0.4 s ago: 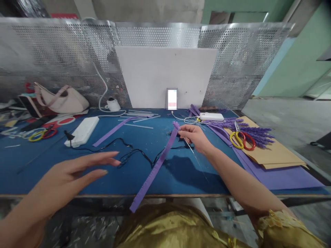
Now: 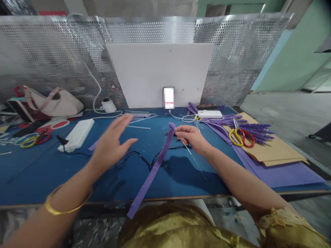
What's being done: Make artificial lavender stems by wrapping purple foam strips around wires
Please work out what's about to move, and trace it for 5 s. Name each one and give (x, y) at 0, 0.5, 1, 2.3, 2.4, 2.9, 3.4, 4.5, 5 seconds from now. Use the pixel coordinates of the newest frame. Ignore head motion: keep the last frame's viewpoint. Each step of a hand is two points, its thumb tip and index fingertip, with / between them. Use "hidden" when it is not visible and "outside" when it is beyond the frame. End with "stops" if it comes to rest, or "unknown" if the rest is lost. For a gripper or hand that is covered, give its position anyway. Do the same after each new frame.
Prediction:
purple fringed foam strip: (155, 169) (152, 173) (151, 173) (145, 171) (145, 171) (143, 171) (142, 170) (141, 173) (142, 173)
thin wire stem: (192, 154) (183, 159) (179, 153) (179, 150) (179, 150) (179, 152) (180, 153) (164, 135) (179, 150)
blue hot glue gun: (178, 137) (180, 134) (185, 120) (177, 135) (176, 135) (175, 136) (173, 137) (172, 141) (176, 136)
left hand: (140, 137)/(138, 124) (167, 130)/(166, 134) (162, 129)/(162, 134) (158, 126)/(159, 132) (158, 127)/(159, 132) (158, 126)/(158, 132) stops
right hand: (175, 134)/(175, 133) (183, 128)/(188, 132) (182, 128)/(185, 129) (170, 140)/(179, 141) (170, 141)/(179, 141) (169, 142)/(180, 142) (168, 144)/(179, 144) (168, 147)/(179, 146) (171, 142)/(179, 142)

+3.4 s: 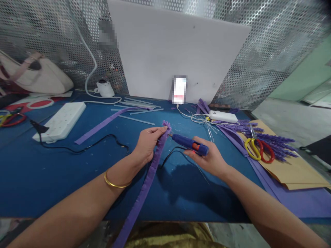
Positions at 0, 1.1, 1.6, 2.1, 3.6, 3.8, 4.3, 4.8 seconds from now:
purple fringed foam strip: (147, 184) (145, 187) (146, 187) (147, 189) (153, 189) (153, 188) (151, 189) (149, 187)
thin wire stem: (197, 165) (177, 139) (195, 161) (194, 162) (199, 169) (202, 176) (199, 189) (200, 190)
blue hot glue gun: (190, 144) (188, 149) (195, 143) (197, 132) (189, 130) stops
left hand: (171, 127)/(169, 130) (171, 127)/(168, 131) (169, 126)/(166, 130) (173, 130)/(170, 134) (184, 139)/(182, 145) (185, 139)/(182, 145) (185, 144)/(184, 149) (187, 151)/(185, 155)
right hand: (183, 152)/(197, 153) (182, 156)/(196, 156) (189, 151)/(197, 151) (194, 131)/(193, 135) (181, 136)/(179, 137) (181, 135)/(176, 136) (183, 139)/(182, 140) (184, 143)/(180, 145)

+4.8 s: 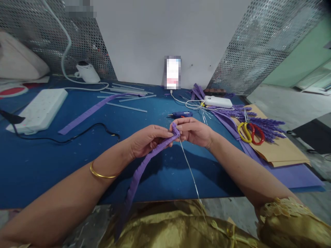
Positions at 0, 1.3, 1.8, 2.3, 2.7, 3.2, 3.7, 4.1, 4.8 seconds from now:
purple fringed foam strip: (139, 172) (141, 174) (141, 177) (141, 175) (142, 174) (141, 177) (145, 175) stops
thin wire stem: (191, 172) (186, 176) (189, 176) (187, 165) (197, 167) (199, 163) (201, 161) (204, 162) (208, 163)
left hand: (178, 135)/(176, 140) (173, 134)/(173, 137) (175, 134)/(171, 137) (171, 130)/(166, 133) (170, 128)/(165, 130) (175, 128)/(170, 129) (175, 129)/(172, 129) (177, 130)/(172, 131) (176, 127)/(171, 131)
right hand: (175, 128)/(171, 130) (169, 129)/(178, 131) (166, 126)/(177, 131) (169, 123)/(174, 129) (168, 134)/(173, 137) (172, 135)/(174, 138) (172, 134)/(172, 134) (173, 135)/(174, 134) (176, 133)/(175, 131)

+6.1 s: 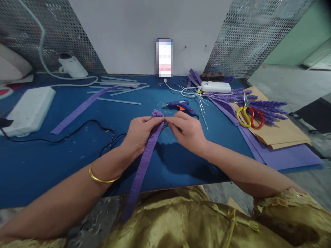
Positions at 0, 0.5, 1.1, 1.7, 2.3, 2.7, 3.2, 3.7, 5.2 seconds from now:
purple fringed foam strip: (143, 164) (142, 168) (142, 167) (140, 167) (140, 167) (141, 168) (142, 168) (144, 170) (144, 174)
thin wire stem: (211, 165) (203, 155) (202, 154) (204, 152) (196, 147) (200, 153) (201, 157) (164, 122) (191, 157)
left hand: (168, 119)/(162, 125) (168, 119)/(164, 124) (167, 120)/(164, 123) (168, 121)/(165, 121) (168, 120)/(164, 120) (165, 119)/(164, 122) (167, 121)/(165, 125) (168, 119)/(160, 125) (176, 129)/(176, 135)
right hand: (170, 123)/(163, 123) (169, 123)/(166, 122) (167, 123)/(167, 123) (166, 122)/(168, 123) (168, 124)/(168, 122) (170, 121)/(170, 120) (174, 120)/(169, 123) (169, 126)/(165, 126) (168, 122)/(166, 122)

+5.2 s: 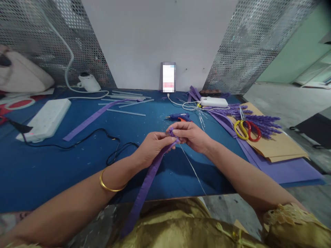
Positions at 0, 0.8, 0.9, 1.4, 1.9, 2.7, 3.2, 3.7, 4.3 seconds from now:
purple fringed foam strip: (148, 180) (149, 179) (149, 176) (147, 172) (147, 171) (142, 170) (143, 165) (144, 164) (141, 167)
thin wire stem: (191, 165) (181, 164) (181, 164) (187, 160) (189, 152) (176, 133) (176, 126) (167, 121) (159, 118)
blue hot glue gun: (180, 118) (180, 118) (180, 118) (180, 118) (181, 118) (192, 101) (204, 101) (188, 113) (173, 128)
left hand: (178, 139)/(178, 144) (177, 139)/(175, 143) (175, 135)/(173, 138) (169, 125)/(168, 129) (164, 124)/(166, 127) (153, 115)/(154, 116) (143, 111)/(146, 113) (145, 109)/(145, 111) (153, 112)/(153, 113)
right hand: (171, 132)/(169, 132) (169, 131)/(170, 131) (170, 127)/(170, 128) (166, 137)/(169, 141) (183, 118)/(190, 123) (187, 113)/(188, 112) (195, 103)/(194, 107) (178, 121)/(180, 122) (167, 136)/(175, 138)

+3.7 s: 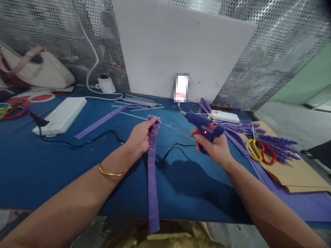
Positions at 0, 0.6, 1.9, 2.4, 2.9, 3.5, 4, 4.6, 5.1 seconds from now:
purple fringed foam strip: (152, 174) (150, 177) (150, 176) (150, 176) (150, 176) (150, 177) (150, 177) (150, 176) (147, 165)
thin wire stem: (179, 132) (172, 128) (173, 130) (173, 130) (173, 131) (175, 133) (178, 134) (184, 137) (178, 123)
blue hot glue gun: (205, 127) (187, 140) (184, 143) (183, 144) (182, 146) (181, 147) (179, 149) (215, 118) (197, 131)
left hand: (159, 117)/(159, 119) (167, 121)/(166, 121) (168, 121)/(167, 121) (168, 121)/(167, 122) (168, 121)/(167, 121) (168, 120)/(166, 121) (168, 120)/(165, 121) (160, 117)/(159, 119) (154, 107)/(155, 109)
right hand: (194, 134)/(194, 135) (180, 148)/(186, 150) (178, 149)/(190, 152) (177, 150)/(190, 153) (177, 151)/(190, 155) (176, 153)/(188, 156) (175, 156)/(187, 158) (216, 115)/(203, 126) (196, 127)/(192, 133)

